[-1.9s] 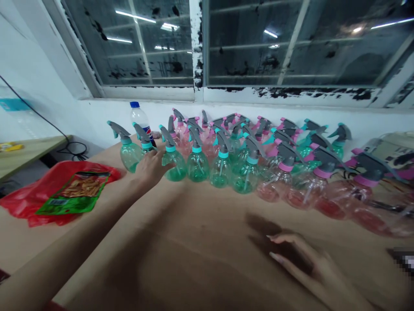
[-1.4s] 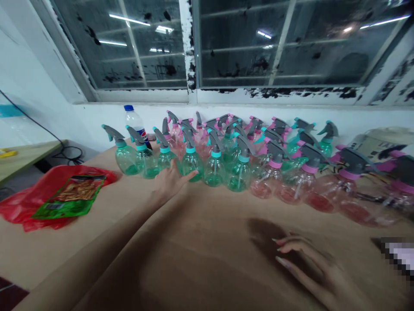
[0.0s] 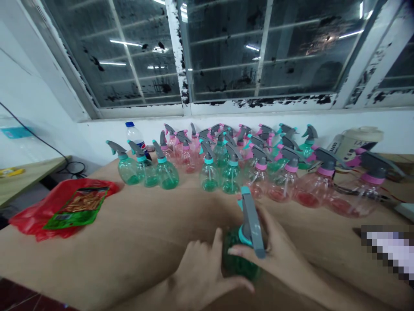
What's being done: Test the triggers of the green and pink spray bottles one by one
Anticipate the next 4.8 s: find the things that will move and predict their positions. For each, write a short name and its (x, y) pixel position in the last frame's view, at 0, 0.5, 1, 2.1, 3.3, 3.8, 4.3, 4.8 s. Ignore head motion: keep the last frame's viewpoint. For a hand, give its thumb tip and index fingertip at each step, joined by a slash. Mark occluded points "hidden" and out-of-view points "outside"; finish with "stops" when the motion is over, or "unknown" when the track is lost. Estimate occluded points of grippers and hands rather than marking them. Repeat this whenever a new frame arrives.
green spray bottle with grey trigger head: (245, 242) (268, 245) (294, 249) (312, 223) (306, 217) stops
left hand: (253, 295)/(229, 241) (177, 192)/(177, 185) (183, 188)/(181, 180) (249, 223)/(253, 224) (245, 220)/(246, 207) stops

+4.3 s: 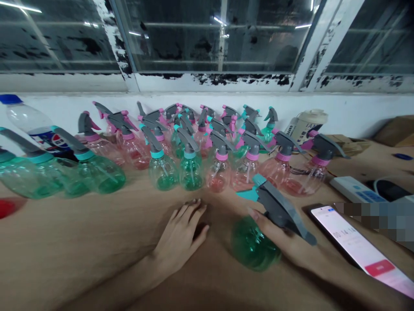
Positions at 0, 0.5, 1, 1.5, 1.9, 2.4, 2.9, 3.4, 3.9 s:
green spray bottle with grey trigger head: (263, 234) (263, 232) (261, 227) (263, 229) (262, 229) (266, 233) (248, 260) (168, 274) (116, 189)
left hand: (205, 226)/(207, 208) (205, 225)/(208, 208) (205, 226)/(206, 210) (204, 226)/(206, 211) (205, 225)/(207, 211) (204, 225)/(207, 211) (236, 282)/(224, 227) (173, 301)/(163, 251) (121, 196)/(105, 182)

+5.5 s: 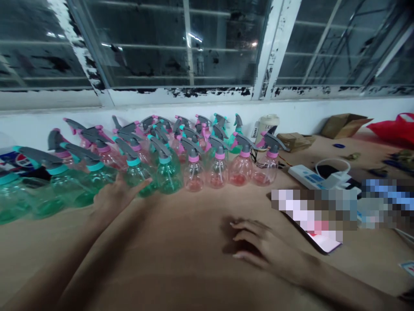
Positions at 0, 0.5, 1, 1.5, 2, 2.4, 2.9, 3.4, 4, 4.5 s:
green spray bottle with grey trigger head: hidden hidden (157, 210) (217, 215) (230, 211) (229, 213) (226, 211) (226, 212) (227, 213) hidden
right hand: (237, 258)/(234, 245) (250, 237)/(245, 227) (263, 223)/(259, 219) (260, 214)/(256, 211) (217, 210)/(226, 171) (218, 191)/(222, 184) (221, 199)/(224, 194) (210, 194)/(211, 193) (214, 195)/(220, 197) unknown

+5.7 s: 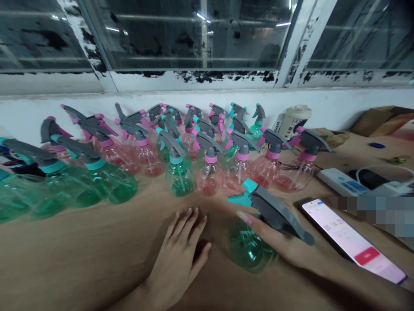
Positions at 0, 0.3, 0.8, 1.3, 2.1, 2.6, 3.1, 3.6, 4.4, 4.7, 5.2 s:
green spray bottle with grey trigger head: (255, 233) (257, 235) (258, 234) (258, 234) (259, 238) (263, 247) (263, 249) (251, 239) (141, 235) (137, 219) (138, 186)
left hand: (207, 245)/(208, 219) (207, 244)/(207, 219) (207, 245)/(207, 219) (207, 244)/(208, 220) (207, 245)/(207, 222) (206, 243)/(206, 222) (205, 242)/(206, 222) (204, 247)/(207, 228) (142, 265)/(123, 248) (138, 239)/(122, 217) (145, 206)/(129, 191)
right hand: (242, 215)/(246, 221) (241, 216)/(238, 216) (241, 215)/(244, 217) (242, 214)/(240, 214) (243, 217)/(240, 214) (244, 221)/(247, 223) (249, 267)/(255, 187) (257, 264)/(258, 221) (133, 261)/(158, 215) (130, 258)/(149, 200) (187, 193)/(192, 175)

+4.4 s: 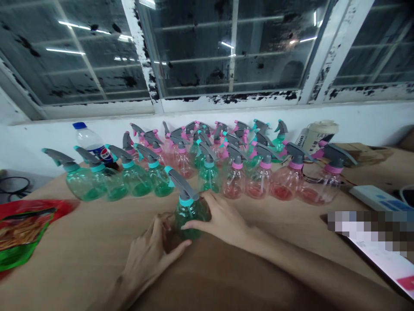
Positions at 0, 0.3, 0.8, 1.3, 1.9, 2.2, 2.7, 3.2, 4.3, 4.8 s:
green spray bottle with grey trigger head: (190, 210) (184, 201) (181, 180) (183, 174) stops
green spray bottle with grey trigger head: (209, 174) (209, 174) (209, 174) (209, 174) (216, 200) (242, 222) (271, 244) (265, 233) (260, 224) (262, 222)
left hand: (184, 238)/(170, 224) (180, 219)/(169, 202) (184, 196)/(172, 184) (186, 188)/(170, 174) (183, 200)/(171, 184) (223, 241)/(215, 211) (269, 289)/(256, 230) (263, 274)/(252, 218) (223, 222)/(224, 206) (224, 224)/(223, 208)
right hand: (184, 227)/(197, 202) (183, 224)/(191, 189) (219, 188)/(222, 175) (203, 175)/(215, 160) (209, 206)/(223, 194) (235, 234)/(251, 214) (265, 251)/(268, 219) (258, 213)/(253, 200) (252, 204)/(244, 189) (253, 202)/(245, 192)

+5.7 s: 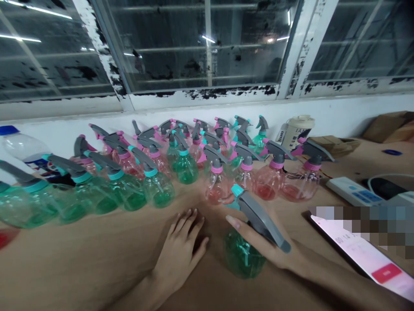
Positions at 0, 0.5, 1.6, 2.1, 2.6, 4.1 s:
green spray bottle with grey trigger head: (247, 239) (248, 239) (246, 247) (248, 249) hidden (246, 248)
right hand: (234, 220)/(227, 207) (235, 220)/(231, 208) (232, 234)/(223, 211) (232, 231)/(232, 228) unknown

